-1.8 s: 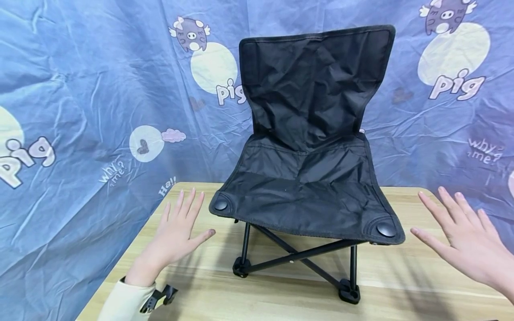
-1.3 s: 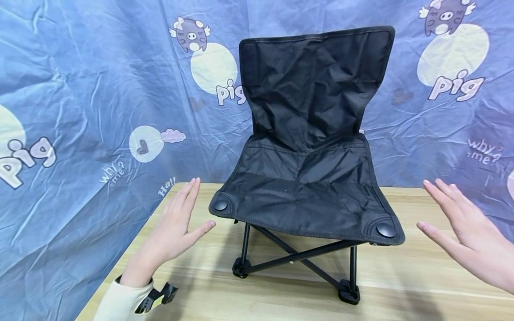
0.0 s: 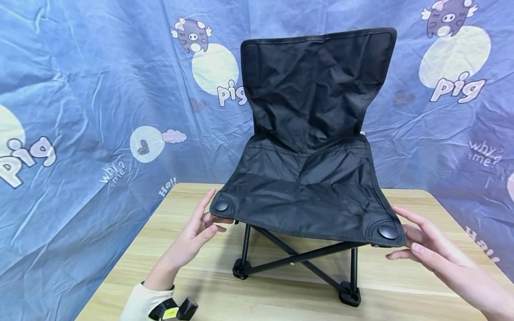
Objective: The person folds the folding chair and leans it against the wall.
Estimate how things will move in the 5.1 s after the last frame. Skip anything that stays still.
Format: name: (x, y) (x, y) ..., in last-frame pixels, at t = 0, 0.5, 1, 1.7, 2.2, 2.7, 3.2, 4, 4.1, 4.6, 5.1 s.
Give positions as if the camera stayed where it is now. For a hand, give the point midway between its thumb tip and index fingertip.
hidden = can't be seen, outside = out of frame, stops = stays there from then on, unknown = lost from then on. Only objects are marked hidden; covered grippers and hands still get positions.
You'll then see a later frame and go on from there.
left hand: (219, 207) (225, 208) (226, 206) (224, 203) (225, 204) (227, 200) (230, 196) (233, 191) (233, 190) (235, 189) (235, 186)
right hand: (414, 229) (403, 233) (404, 228) (405, 228) (404, 228) (402, 221) (402, 215) (399, 210) (399, 209) (398, 206) (396, 201)

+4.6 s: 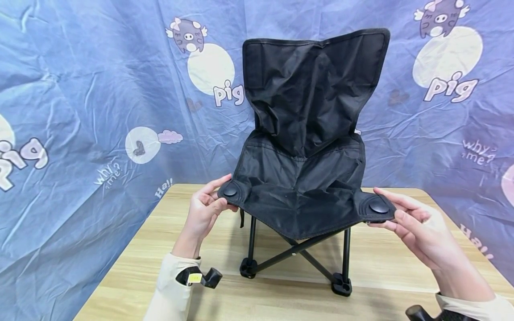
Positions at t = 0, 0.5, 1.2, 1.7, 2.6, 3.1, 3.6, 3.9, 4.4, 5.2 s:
left hand: (232, 189) (232, 186) (232, 184) (234, 180) (238, 173) (242, 170) (245, 166) (248, 163) (251, 161) (258, 157)
right hand: (394, 205) (392, 199) (388, 193) (385, 190) (381, 184) (378, 180) (375, 176) (371, 172) (368, 167) (365, 163)

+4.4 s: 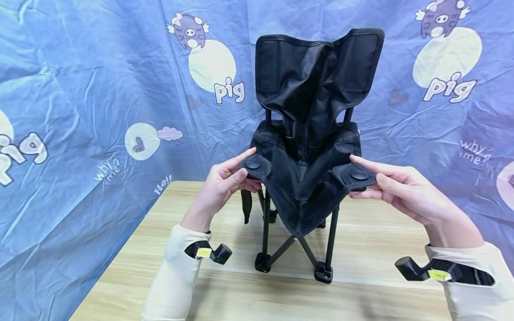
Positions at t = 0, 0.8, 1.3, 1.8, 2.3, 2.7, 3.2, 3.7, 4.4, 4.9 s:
left hand: (255, 159) (262, 155) (270, 151) (280, 151) (287, 150) (292, 149) (294, 150) (296, 149) (287, 151) (275, 156)
right hand: (371, 166) (368, 162) (361, 158) (355, 157) (351, 155) (350, 154) (347, 154) (343, 153) (343, 153) (349, 158)

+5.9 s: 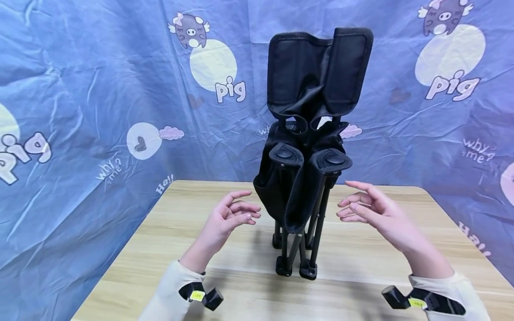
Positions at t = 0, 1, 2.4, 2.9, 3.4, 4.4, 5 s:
black folding camping chair: (307, 153) (307, 153) (306, 153) (307, 153) (307, 152) (304, 146) (303, 141)
left hand: (257, 205) (275, 254) (287, 264) (289, 265) (289, 264) (290, 252) (290, 243)
right hand: (355, 196) (330, 252) (316, 269) (318, 271) (316, 269) (316, 259) (314, 249)

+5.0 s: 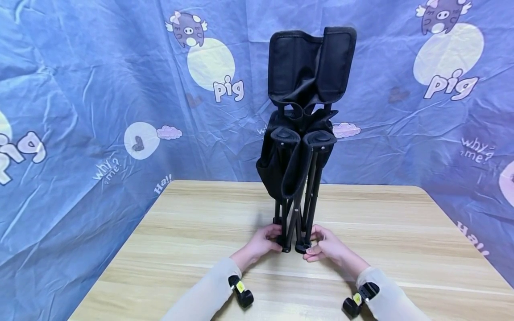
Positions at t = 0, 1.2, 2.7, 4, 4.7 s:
black folding camping chair: (301, 140) (299, 133) (298, 126) (296, 123) (295, 122)
left hand: (288, 243) (288, 226) (288, 210) (286, 202) (284, 201)
right hand: (313, 249) (310, 232) (310, 216) (308, 207) (308, 205)

